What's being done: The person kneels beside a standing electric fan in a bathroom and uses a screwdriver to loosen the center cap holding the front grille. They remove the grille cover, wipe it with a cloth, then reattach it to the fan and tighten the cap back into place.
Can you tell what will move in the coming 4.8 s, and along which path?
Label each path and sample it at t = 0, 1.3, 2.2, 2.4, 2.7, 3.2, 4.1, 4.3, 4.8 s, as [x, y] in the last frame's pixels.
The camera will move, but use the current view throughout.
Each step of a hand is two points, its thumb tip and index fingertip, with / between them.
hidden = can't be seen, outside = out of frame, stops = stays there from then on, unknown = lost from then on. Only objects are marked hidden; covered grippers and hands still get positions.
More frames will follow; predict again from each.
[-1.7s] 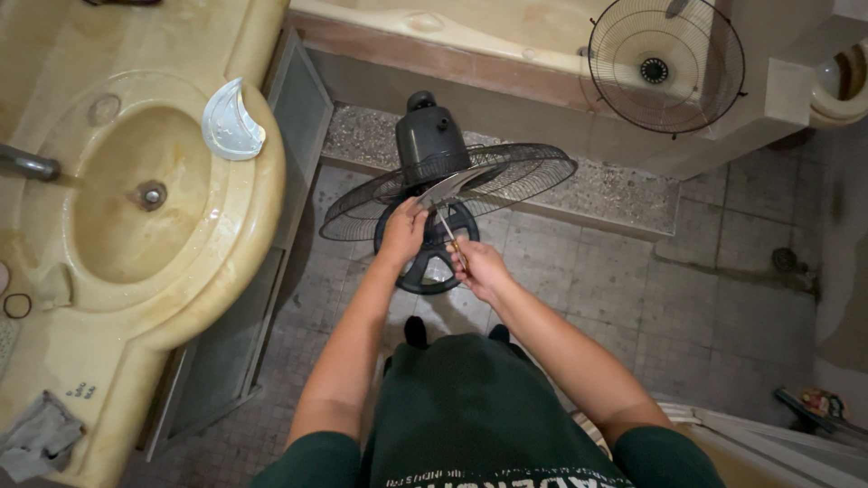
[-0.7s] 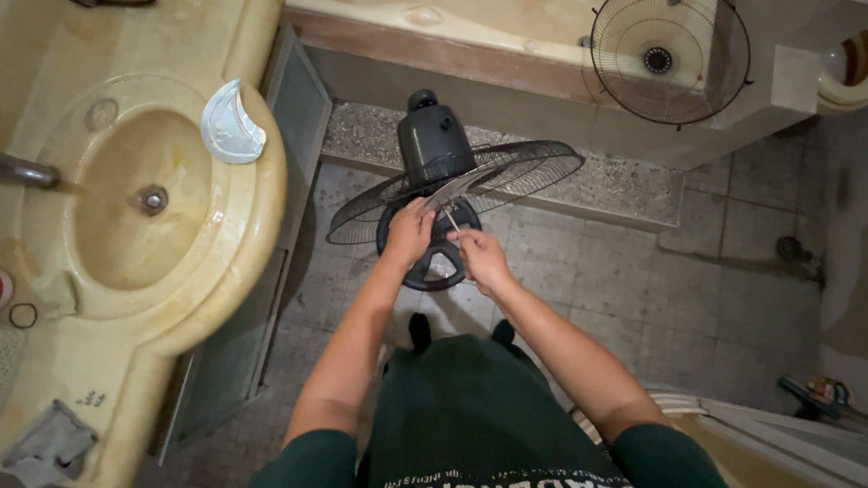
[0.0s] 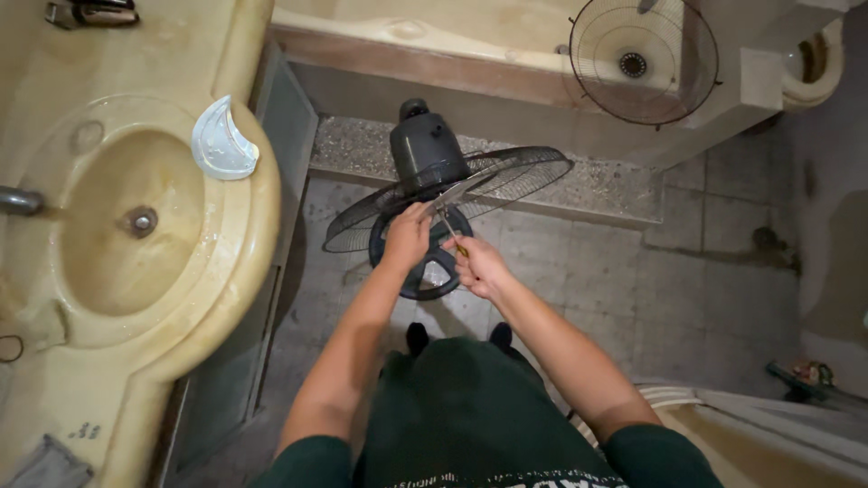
yellow-handled screwdriver: [454, 239] [432, 259] [119, 449] outside [18, 474] [12, 459] [212, 336] [302, 327] [451, 266]
grey cloth: [52, 465] [52, 465] [52, 465] [52, 465] [42, 481] [35, 486] [43, 484] stops
shiny metal fan blade: [458, 188] [396, 254] hidden hidden hidden hidden hidden hidden [413, 247]
left hand: [428, 219]/[434, 206] [402, 295]/[399, 287] [152, 446]/[148, 436] outside/[63, 484] outside outside [151, 392]/[141, 383] [239, 369]/[232, 360] [412, 308]/[411, 300]
right hand: [459, 239]/[450, 246] [422, 263]/[424, 218] [128, 454]/[125, 446] outside/[65, 477] [22, 482]/[26, 472] [21, 463]/[29, 455] [195, 355]/[204, 353] [279, 340]/[291, 340] [426, 288]/[430, 281]

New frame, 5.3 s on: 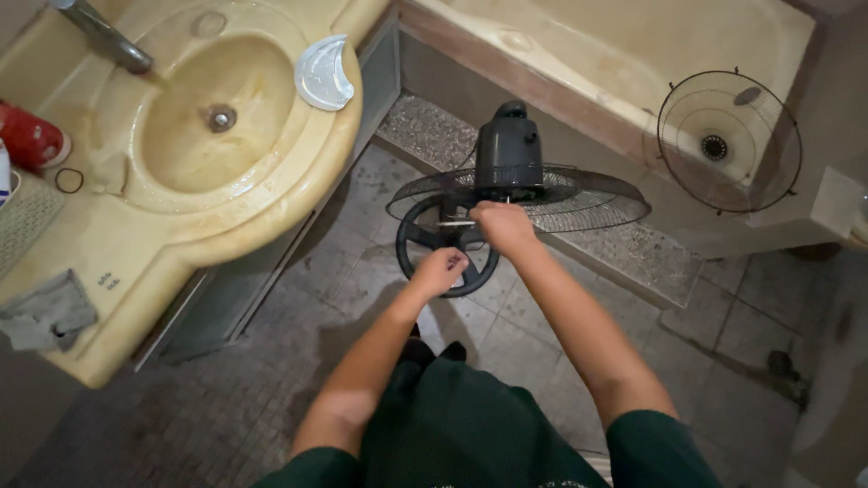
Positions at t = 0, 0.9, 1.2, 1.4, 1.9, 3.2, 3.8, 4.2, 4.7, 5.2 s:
yellow-handled screwdriver: [468, 222] [538, 203] [566, 215] [557, 221] [544, 219] [540, 205] [543, 216] [525, 235] [526, 218] [524, 221]
shiny metal fan blade: [502, 207] [448, 207] [458, 201] [478, 201] [495, 198] [494, 198] [496, 189] stops
left hand: [468, 262]/[466, 261] [485, 235]/[488, 241] [483, 206]/[483, 208] [495, 204]/[496, 205] [511, 200]/[511, 202] [511, 200]/[509, 195] [515, 194]/[509, 187] stops
right hand: [485, 223]/[479, 222] [538, 203]/[535, 196] [549, 206]/[552, 201] [533, 212]/[538, 212] [522, 209]/[523, 203] [515, 196]/[527, 192] [534, 215]/[538, 204] [518, 244]/[525, 218] [522, 242]/[526, 214] [523, 225]/[523, 203]

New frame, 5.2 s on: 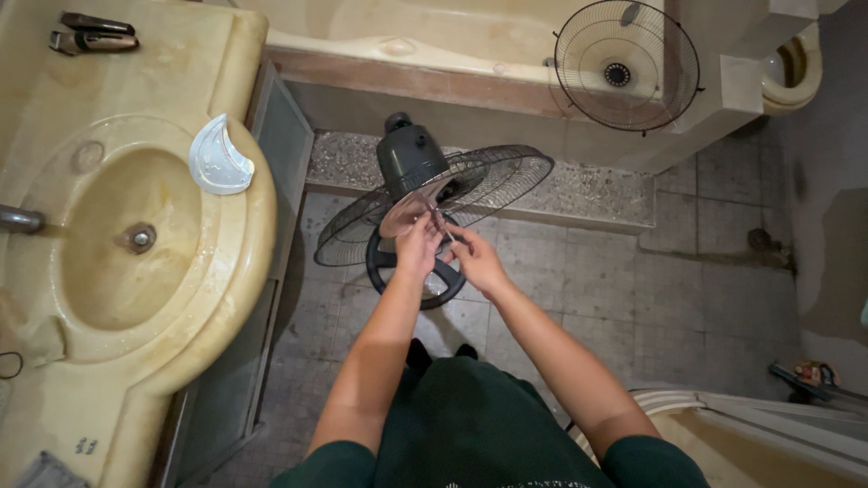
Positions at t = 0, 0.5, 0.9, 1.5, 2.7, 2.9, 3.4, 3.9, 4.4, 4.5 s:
yellow-handled screwdriver: [449, 236] [453, 242] [452, 248] [456, 242] [458, 257] [456, 257] [452, 262] [454, 264] [450, 252] [450, 250]
shiny metal fan blade: [414, 206] [417, 207] [415, 203] [423, 201] [428, 204] [430, 204] [427, 206] [432, 208] [425, 204] [424, 203]
right hand: [449, 240]/[441, 220] [451, 245]/[458, 251] [451, 243]/[448, 249] [447, 247]/[454, 251] [457, 243]/[446, 257] [454, 242]/[447, 256] [451, 248]/[442, 257] [447, 252]/[447, 257] stops

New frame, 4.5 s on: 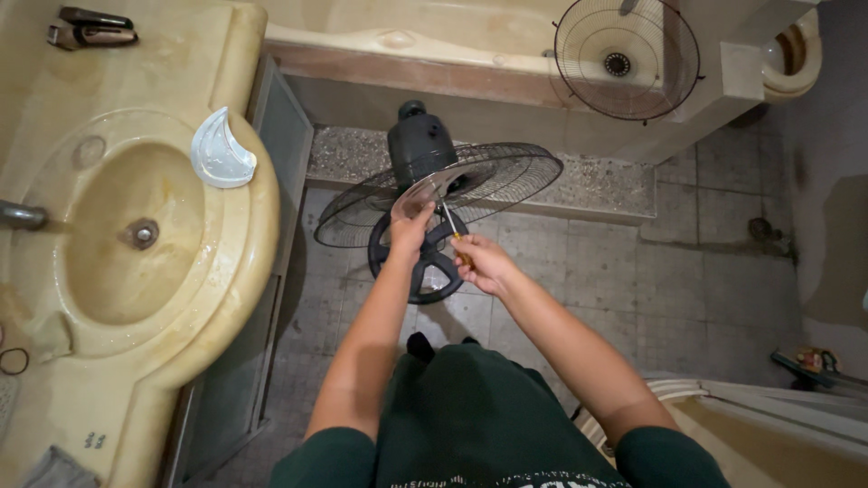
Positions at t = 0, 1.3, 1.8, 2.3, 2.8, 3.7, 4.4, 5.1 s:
yellow-handled screwdriver: [457, 237] [466, 222] [451, 222] [457, 220] [460, 214] [457, 222] [454, 225] [436, 236]
shiny metal fan blade: [430, 190] [448, 187] [435, 187] [439, 186] [449, 188] [443, 188] [436, 192] [407, 224]
left hand: [435, 200]/[424, 180] [442, 199]/[440, 186] [431, 198]/[427, 181] [437, 196]/[434, 182] [444, 201]/[442, 186] [437, 202]/[437, 187] [433, 204]/[431, 189] [409, 227]/[422, 235]
right hand: [449, 237]/[455, 241] [463, 231]/[464, 204] [456, 219]/[448, 207] [453, 228]/[454, 203] [466, 231]/[459, 203] [459, 218]/[451, 202] [456, 222]/[447, 207] [435, 246]/[430, 201]

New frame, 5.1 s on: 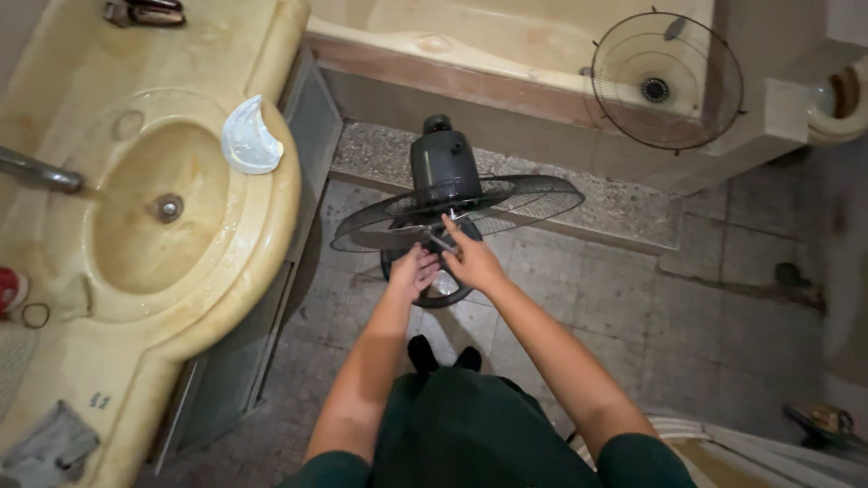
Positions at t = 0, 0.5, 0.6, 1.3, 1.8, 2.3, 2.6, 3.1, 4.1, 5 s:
yellow-handled screwdriver: [446, 247] [434, 252] [433, 255] [318, 305] [150, 368] [108, 357] [103, 355] [74, 368] [92, 365] [92, 365]
grey cloth: [52, 446] [52, 446] [52, 446] [52, 446] [52, 446] [65, 439] [81, 431] [83, 432] [67, 451] [67, 451]
left hand: [421, 234]/[434, 243] [416, 264]/[424, 268] [412, 270]/[420, 274] [255, 346]/[258, 340] [24, 454]/[33, 448] outside/[8, 457] outside outside [164, 197]/[160, 181] [202, 147]/[189, 137]
right hand: [444, 256]/[445, 211] [431, 262]/[428, 221] [430, 266]/[424, 226] [290, 341]/[289, 329] [88, 418]/[73, 409] [30, 405]/[21, 393] [29, 407]/[17, 391] outside [198, 147]/[209, 142] [217, 115]/[228, 112]

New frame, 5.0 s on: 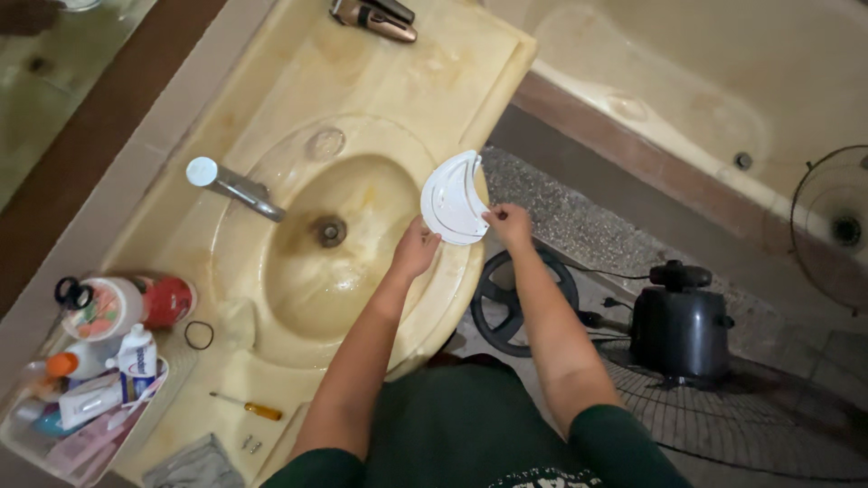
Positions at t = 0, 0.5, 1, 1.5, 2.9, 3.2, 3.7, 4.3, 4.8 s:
grey cloth: [194, 466] [194, 466] [194, 466] [194, 466] [359, 424] [419, 448] [472, 442] [473, 434] [500, 416]
white crescent-shaped fan blade: [452, 199] [384, 209] [366, 242] [215, 409] [364, 428] [452, 385] [496, 365] [474, 373] [448, 397]
left hand: [443, 232]/[423, 209] [363, 257]/[343, 239] [302, 354]/[293, 335] outside outside [369, 482]/[395, 480] outside/[461, 477] outside/[411, 482] outside
right hand: [475, 207]/[484, 204] [410, 233]/[418, 233] [369, 300]/[376, 307] outside outside outside outside outside outside

